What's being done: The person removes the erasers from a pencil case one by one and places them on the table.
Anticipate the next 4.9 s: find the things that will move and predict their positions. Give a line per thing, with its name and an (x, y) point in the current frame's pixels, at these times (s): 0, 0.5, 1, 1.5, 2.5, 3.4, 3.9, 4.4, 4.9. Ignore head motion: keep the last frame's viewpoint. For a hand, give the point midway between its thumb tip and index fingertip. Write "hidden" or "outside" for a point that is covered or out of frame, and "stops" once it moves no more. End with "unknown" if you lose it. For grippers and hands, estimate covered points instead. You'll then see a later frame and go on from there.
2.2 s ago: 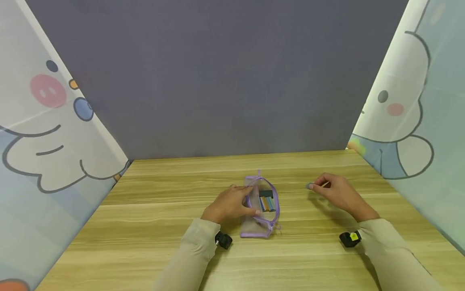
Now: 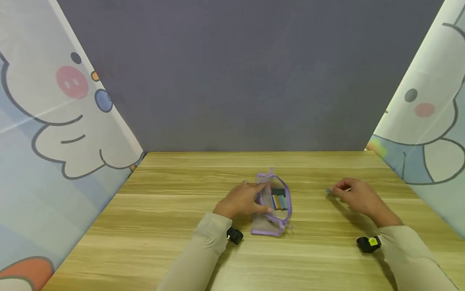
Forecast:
right hand: (337, 193) (337, 195) (338, 195) (340, 194) (332, 189) (308, 192) (297, 193) (289, 193) (285, 197)

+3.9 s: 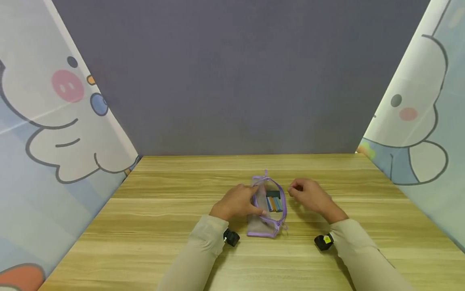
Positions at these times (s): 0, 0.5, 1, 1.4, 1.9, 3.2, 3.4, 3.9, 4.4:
right hand: (292, 194) (284, 194) (280, 198) (280, 202) (279, 205) stops

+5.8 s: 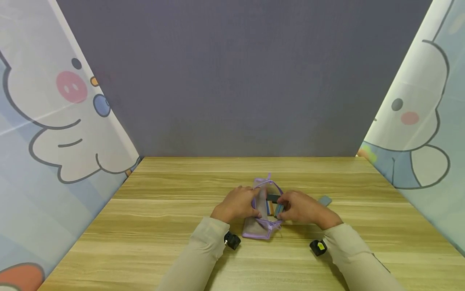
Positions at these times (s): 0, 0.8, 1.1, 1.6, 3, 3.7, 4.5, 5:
long blue-green eraser: (279, 210) (279, 210) (279, 210) (279, 209) (282, 204) (283, 201) (284, 199) (285, 197)
right hand: (279, 214) (278, 214) (277, 214) (277, 214) (281, 207) (282, 206) (284, 203) (285, 202)

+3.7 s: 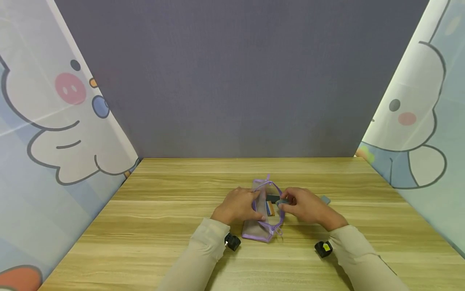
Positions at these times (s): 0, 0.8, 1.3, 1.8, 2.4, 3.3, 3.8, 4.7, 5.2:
long blue-green eraser: (283, 202) (284, 199) (285, 198) (290, 197) (296, 197) (309, 194) (319, 191) (335, 193) hidden
right hand: (282, 207) (284, 204) (285, 202) (290, 202) (298, 202) (313, 197) (324, 194) (342, 198) (346, 202)

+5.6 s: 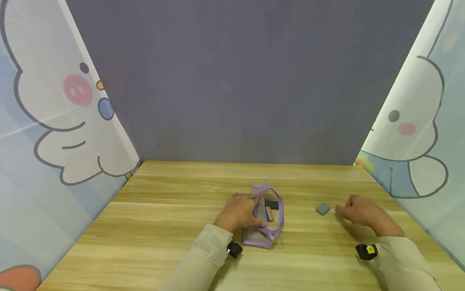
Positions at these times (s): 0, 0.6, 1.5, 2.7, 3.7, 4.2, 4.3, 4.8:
right hand: (347, 213) (348, 212) (349, 212) (317, 205) (296, 212) (286, 208) (282, 208) (278, 205)

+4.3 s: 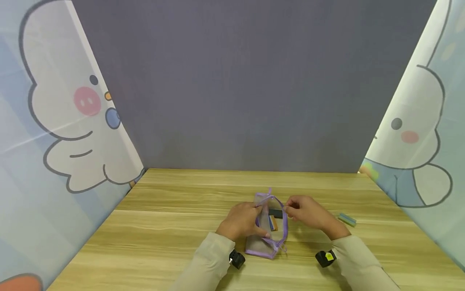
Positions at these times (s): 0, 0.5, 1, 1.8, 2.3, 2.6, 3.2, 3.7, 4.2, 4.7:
right hand: (287, 213) (282, 210) (279, 210) (276, 211) (277, 214) (277, 213) (279, 212) (279, 214) (279, 217) (280, 220)

